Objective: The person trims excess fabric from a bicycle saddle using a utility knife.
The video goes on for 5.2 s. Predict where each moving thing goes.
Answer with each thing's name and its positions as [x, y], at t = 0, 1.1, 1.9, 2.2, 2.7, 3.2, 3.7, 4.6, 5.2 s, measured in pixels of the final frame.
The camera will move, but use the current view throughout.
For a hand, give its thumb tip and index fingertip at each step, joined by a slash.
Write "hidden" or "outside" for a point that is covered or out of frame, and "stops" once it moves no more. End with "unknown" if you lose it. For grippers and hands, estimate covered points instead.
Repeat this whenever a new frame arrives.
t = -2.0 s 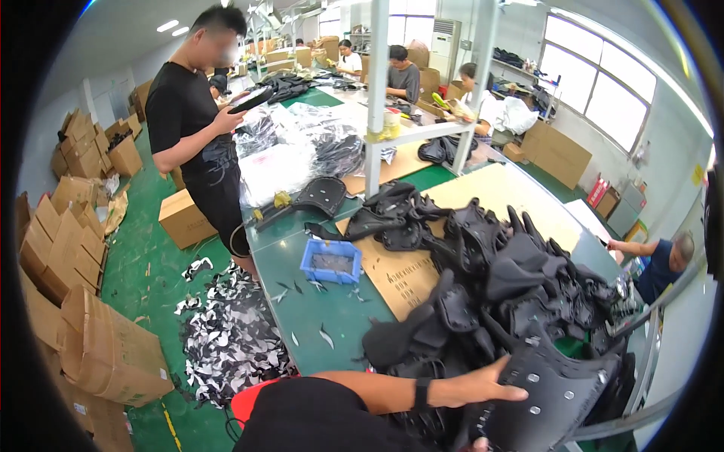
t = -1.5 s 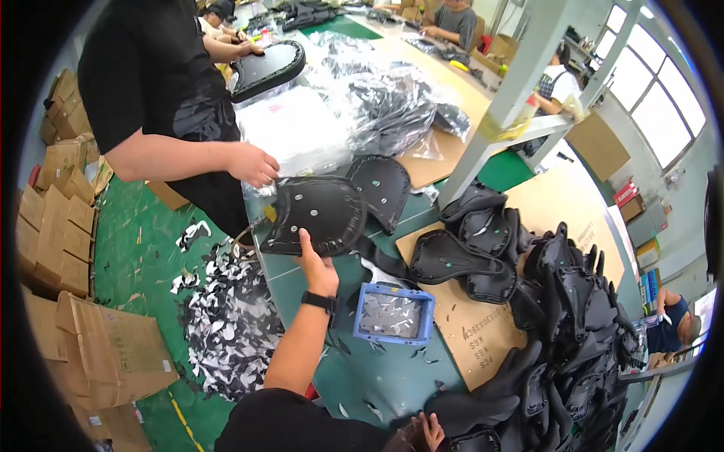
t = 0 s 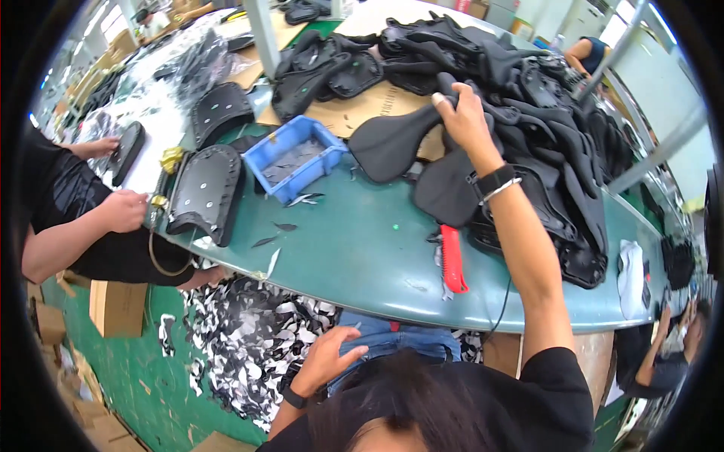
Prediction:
black rounded seat pad with metal inserts: [207, 192] [318, 286] [357, 279] [355, 283] [357, 293] [359, 292] [180, 212] [183, 197] [183, 197]
red utility knife: [452, 258] [490, 263] [450, 278] [445, 319] [417, 242] [453, 259] [405, 264] [489, 272] [450, 314]
black bicycle saddle: [450, 186] [450, 186] [450, 186] [450, 186] [450, 186] [450, 186] [450, 186] [417, 259] [402, 279]
left hand: [365, 350]/[356, 336] [319, 353]/[314, 334] [391, 303]/[378, 237] [390, 299]/[378, 233] [395, 299]/[373, 231] [307, 292]/[282, 282] [187, 239]/[198, 238] [405, 207]/[410, 208] [387, 272]/[375, 252]
right hand: [440, 93]/[455, 89] [488, 275]/[492, 250] [447, 296]/[429, 267] [443, 338]/[447, 295] [412, 274]/[416, 236] [437, 278]/[446, 263] [393, 282]/[399, 262] [479, 276]/[481, 262] [445, 316]/[446, 299]

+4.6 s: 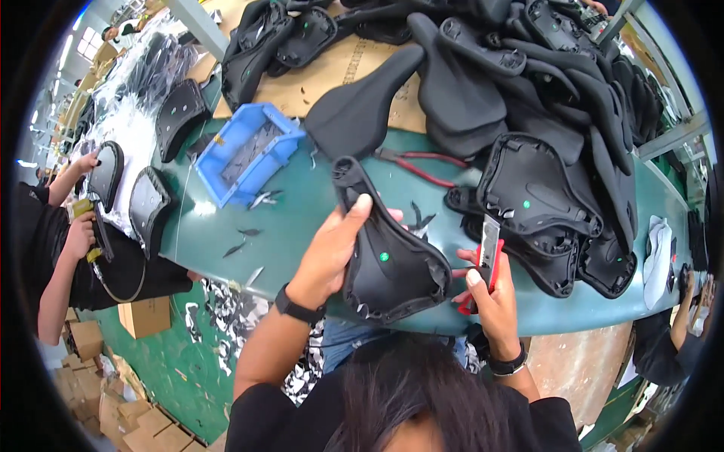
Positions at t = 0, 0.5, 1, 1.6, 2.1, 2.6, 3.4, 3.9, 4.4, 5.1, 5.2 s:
red utility knife: [486, 262] [435, 313] [463, 286] [461, 298] [446, 299] [438, 295] [461, 302] [424, 309] [432, 270] [442, 280] [443, 287]
black bicycle saddle: [387, 254] [374, 276] [388, 254] [394, 251] [390, 256] [389, 253] [387, 251] [381, 261] [355, 267] stops
left hand: [364, 193]/[379, 187] [352, 270]/[340, 246] [380, 302]/[378, 253] [386, 291]/[381, 251] [377, 304]/[381, 252] [372, 297]/[383, 255] [389, 263]/[386, 256] [366, 271]/[336, 239] [389, 269]/[379, 270] [391, 283]/[382, 287] [391, 286]/[382, 287]
right hand: [470, 272]/[477, 249] [427, 318]/[431, 296] [456, 304]/[463, 266] [455, 317]/[451, 281] [449, 317]/[444, 278] [456, 311]/[413, 287] [477, 320]/[440, 291] [430, 317]/[431, 284] [424, 292]/[431, 260] [454, 293]/[420, 270] [455, 304]/[428, 276]

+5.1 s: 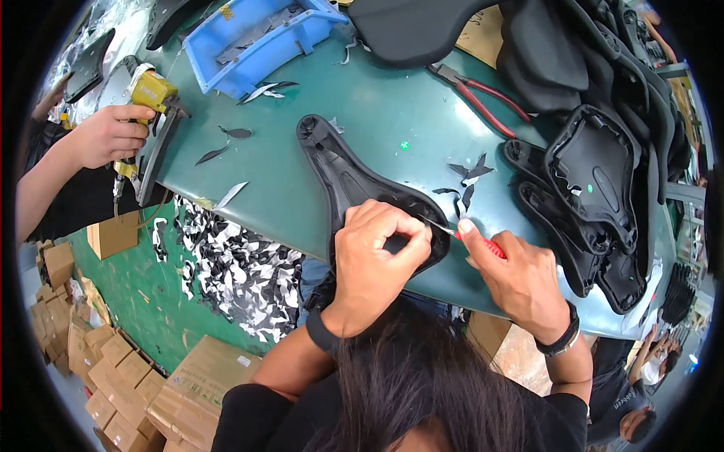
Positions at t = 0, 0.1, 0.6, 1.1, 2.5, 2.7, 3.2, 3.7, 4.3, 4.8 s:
red utility knife: [481, 243] [476, 251] [496, 262] [464, 277] [491, 149] [499, 160] [519, 224] [495, 209] [563, 185] [526, 205]
black bicycle saddle: [373, 203] [374, 202] [374, 220] [372, 233] [426, 208] [435, 221] [438, 221] [439, 220] hidden hidden
black bicycle saddle: [409, 25] [409, 25] [409, 25] [409, 25] [409, 25] [409, 25] [409, 25] [409, 25] [428, 19] [408, 143]
left hand: [422, 232]/[411, 235] [423, 236]/[413, 236] [382, 213]/[392, 167] [350, 257]/[330, 217] [451, 242]/[436, 235] [449, 192]/[438, 192] [450, 173]/[439, 174] [384, 157]/[366, 142] [471, 22]/outside [388, 96]/[389, 69]
right hand: [486, 260]/[461, 224] [481, 273]/[465, 234] [484, 279]/[508, 236] [459, 291]/[478, 248] [466, 187]/[474, 150] [484, 193]/[502, 137] [511, 248]/[524, 198] [469, 233]/[488, 193] [532, 187]/[552, 167] [503, 217]/[515, 190]

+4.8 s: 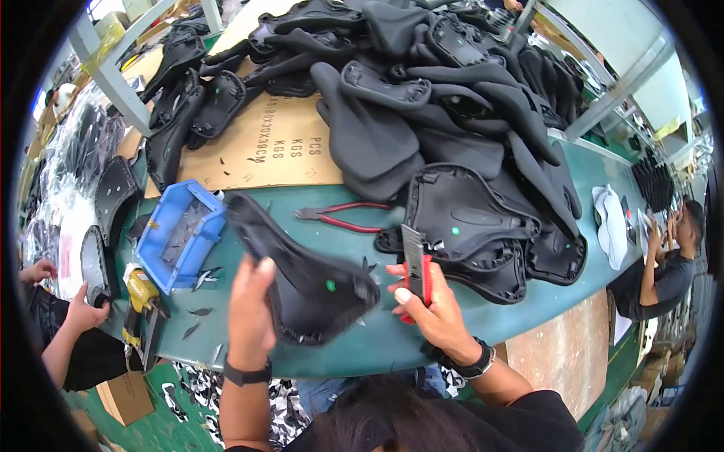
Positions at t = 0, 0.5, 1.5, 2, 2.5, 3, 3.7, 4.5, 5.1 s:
red utility knife: [416, 273] [402, 310] [357, 328] [373, 341] [373, 338] [403, 346] [383, 307] [375, 327] [381, 345]
black bicycle saddle: [305, 280] [332, 317] [331, 300] [329, 302] [329, 301] [327, 302] [322, 336] [301, 335] [299, 338]
left hand: [272, 263]/[271, 235] [314, 306]/[301, 281] [325, 346]/[324, 309] [324, 345]/[324, 311] [326, 324]/[319, 320] [314, 297]/[307, 290] [321, 318]/[327, 290] [346, 337]/[340, 342] [339, 344]/[334, 344]
right hand: [399, 294]/[404, 266] [401, 328]/[406, 303] [391, 342]/[369, 312] [415, 348]/[366, 335] [410, 345]/[370, 328] [433, 356]/[397, 336] [393, 319]/[395, 299] [401, 337]/[377, 314] [409, 359]/[388, 336]

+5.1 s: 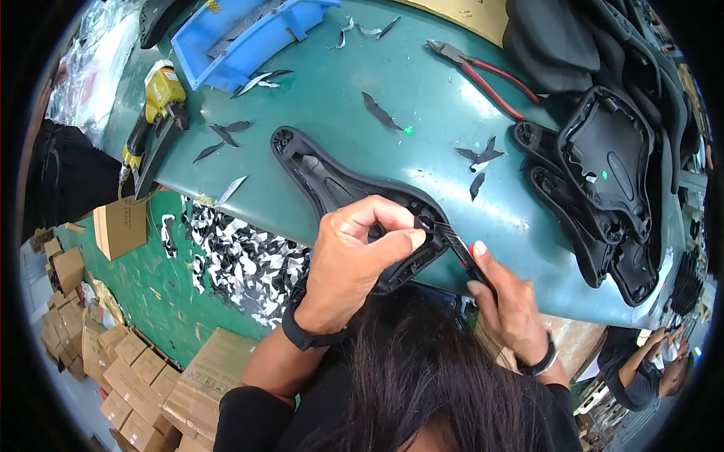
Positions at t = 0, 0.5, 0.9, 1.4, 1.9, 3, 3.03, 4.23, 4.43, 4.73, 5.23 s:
red utility knife: [471, 260] [498, 242] [496, 186] [479, 192] stops
black bicycle saddle: [362, 206] [369, 218] hidden hidden hidden hidden hidden hidden hidden hidden hidden
bunch of black bicycle saddles: hidden hidden hidden hidden [664, 109] outside outside outside stops
bunch of black bicycle saddles: hidden hidden hidden [676, 121] [676, 121] [676, 121] [676, 121] [661, 91] [674, 73] hidden [610, 58]
left hand: [419, 235]/[409, 233] [381, 199]/[376, 161] outside unknown
right hand: [471, 286]/[467, 248] [488, 267]/[503, 236] [482, 247]/[523, 190] unknown

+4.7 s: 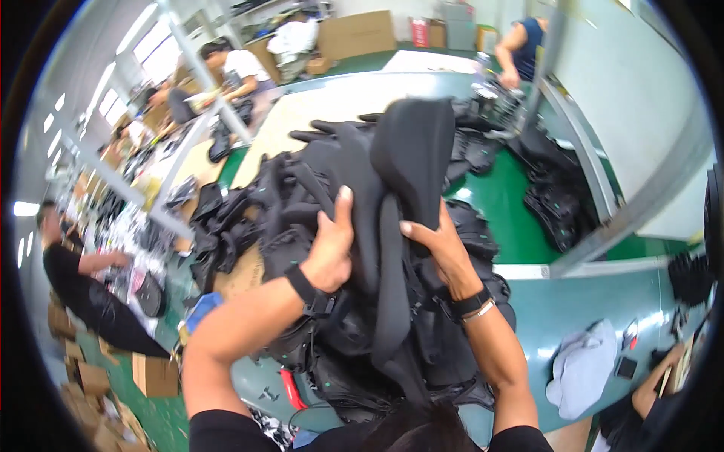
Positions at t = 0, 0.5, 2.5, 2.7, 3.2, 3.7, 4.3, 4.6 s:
red utility knife: [291, 388] [291, 388] [291, 388] [284, 390] [327, 427] [293, 366] [302, 419] [298, 414]
bunch of black bicycle saddles: [387, 215] [415, 245] hidden hidden hidden hidden hidden hidden
black bicycle saddle: hidden hidden [280, 350] [280, 350] [280, 350] [279, 366] [275, 388] [275, 394]
left hand: [347, 188]/[359, 195] outside/[268, 438] unknown
right hand: [403, 227]/[418, 186] [427, 291]/[448, 271] [267, 377]/[267, 369] [295, 403]/[289, 390] [318, 428]/[321, 415] [283, 381]/[296, 367] [288, 422]/[300, 409] [300, 419]/[294, 400]

